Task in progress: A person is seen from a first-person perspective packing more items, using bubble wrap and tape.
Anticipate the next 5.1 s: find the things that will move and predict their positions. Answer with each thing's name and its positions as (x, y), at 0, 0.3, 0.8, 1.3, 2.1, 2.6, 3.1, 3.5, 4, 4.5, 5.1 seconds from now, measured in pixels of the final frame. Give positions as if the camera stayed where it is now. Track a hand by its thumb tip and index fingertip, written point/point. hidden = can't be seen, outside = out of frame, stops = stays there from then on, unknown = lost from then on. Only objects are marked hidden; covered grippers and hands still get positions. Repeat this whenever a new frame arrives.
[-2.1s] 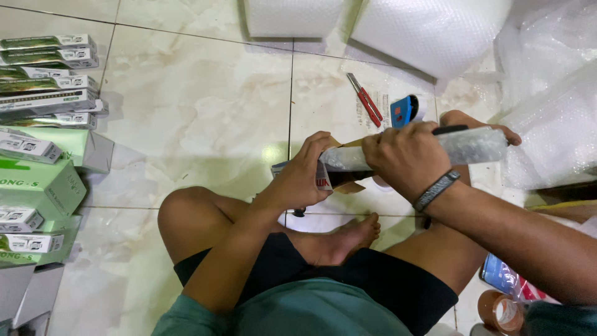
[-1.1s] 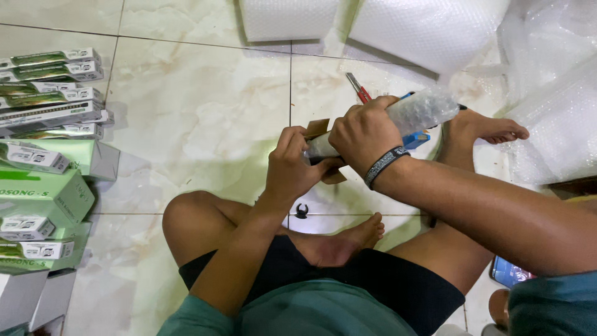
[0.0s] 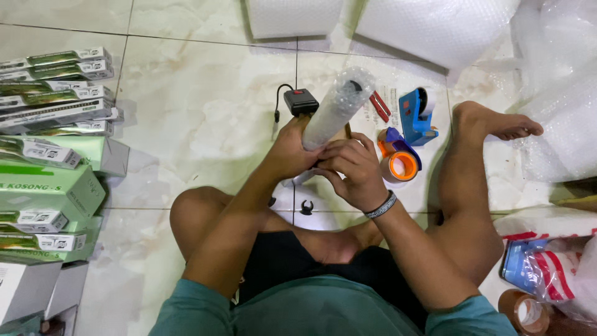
bubble-wrapped tube lamp: (334, 112) (322, 157) (318, 133) (304, 111) (346, 113) (344, 104) (308, 122) (355, 171) (327, 138) (345, 133) (321, 115)
long narrow cardboard box: (312, 163) (337, 153) (325, 157) (316, 149) (319, 170) (307, 175) (339, 183) (369, 203) (337, 197) (333, 193) (338, 177)
black power adapter with cord: (300, 102) (303, 109) (370, 126) (357, 141) (340, 156) (342, 155) (398, 112) (378, 136) (369, 181) (359, 162) (354, 153)
left hand: (333, 154)/(321, 135) (329, 174)/(329, 154) (319, 154)/(316, 135) (315, 150)/(309, 133) (335, 151)/(335, 130) (315, 155)/(332, 137) (313, 171)/(337, 157) (363, 199)/(360, 171) (345, 181)/(342, 168) (353, 190)/(355, 148) (353, 166)/(351, 127)
right hand: (316, 172)/(323, 172) (350, 151)/(335, 138) (375, 136)/(361, 116) (371, 162)/(363, 140) (353, 164)/(351, 152) (349, 163)/(346, 147) (418, 119)/(429, 100) (381, 146)/(401, 118) (388, 226)/(389, 215) (352, 187)/(378, 153) (382, 197)/(383, 182)

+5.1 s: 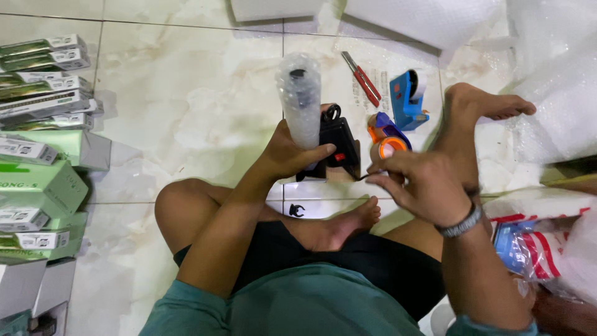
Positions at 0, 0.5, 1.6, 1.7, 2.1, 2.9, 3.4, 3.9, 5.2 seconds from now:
bubble-wrapped tube lamp: (301, 105) (326, 99) (321, 111) (312, 122) (335, 140) (379, 163) (351, 168) (333, 133) (317, 145)
long narrow cardboard box: (322, 168) (327, 172) (319, 176) (326, 183) (337, 178) (328, 177) (325, 191) (334, 164) (333, 171)
black power adapter with cord: (338, 143) (351, 150) (326, 163) (325, 173) (339, 173) (344, 192) (337, 206) (341, 165) (324, 172)
left hand: (336, 157)/(334, 116) (328, 129)/(338, 130) (312, 152)/(326, 142) (301, 153)/(328, 142) (327, 159)/(341, 145) (328, 188)/(333, 167) (327, 192)/(328, 169) (312, 162)/(324, 148) (333, 180)/(325, 150)
right hand: (366, 188)/(367, 172) (346, 157)/(340, 120) (330, 184)/(333, 170) (336, 178)/(329, 166) (355, 170)/(348, 152) (344, 193)/(348, 162) (323, 196)/(337, 174) (348, 173)/(347, 142) (338, 182)/(347, 158)

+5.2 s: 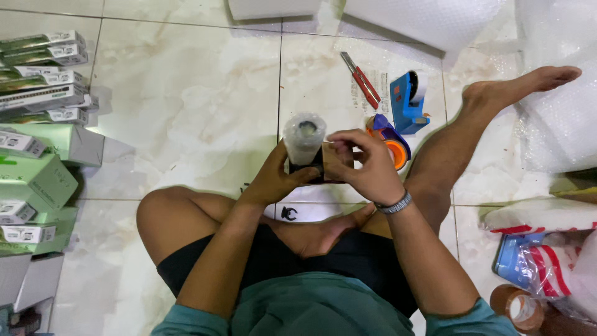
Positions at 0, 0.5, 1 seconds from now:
bubble-wrapped tube lamp: (303, 140) (303, 146) (317, 153)
black power adapter with cord: (310, 168) (312, 171) (320, 177)
left hand: (319, 177)/(312, 146) (319, 178)/(308, 150) (325, 192)/(317, 141)
right hand: (324, 180)/(334, 154) (376, 174)/(383, 152) (329, 162)/(337, 161)

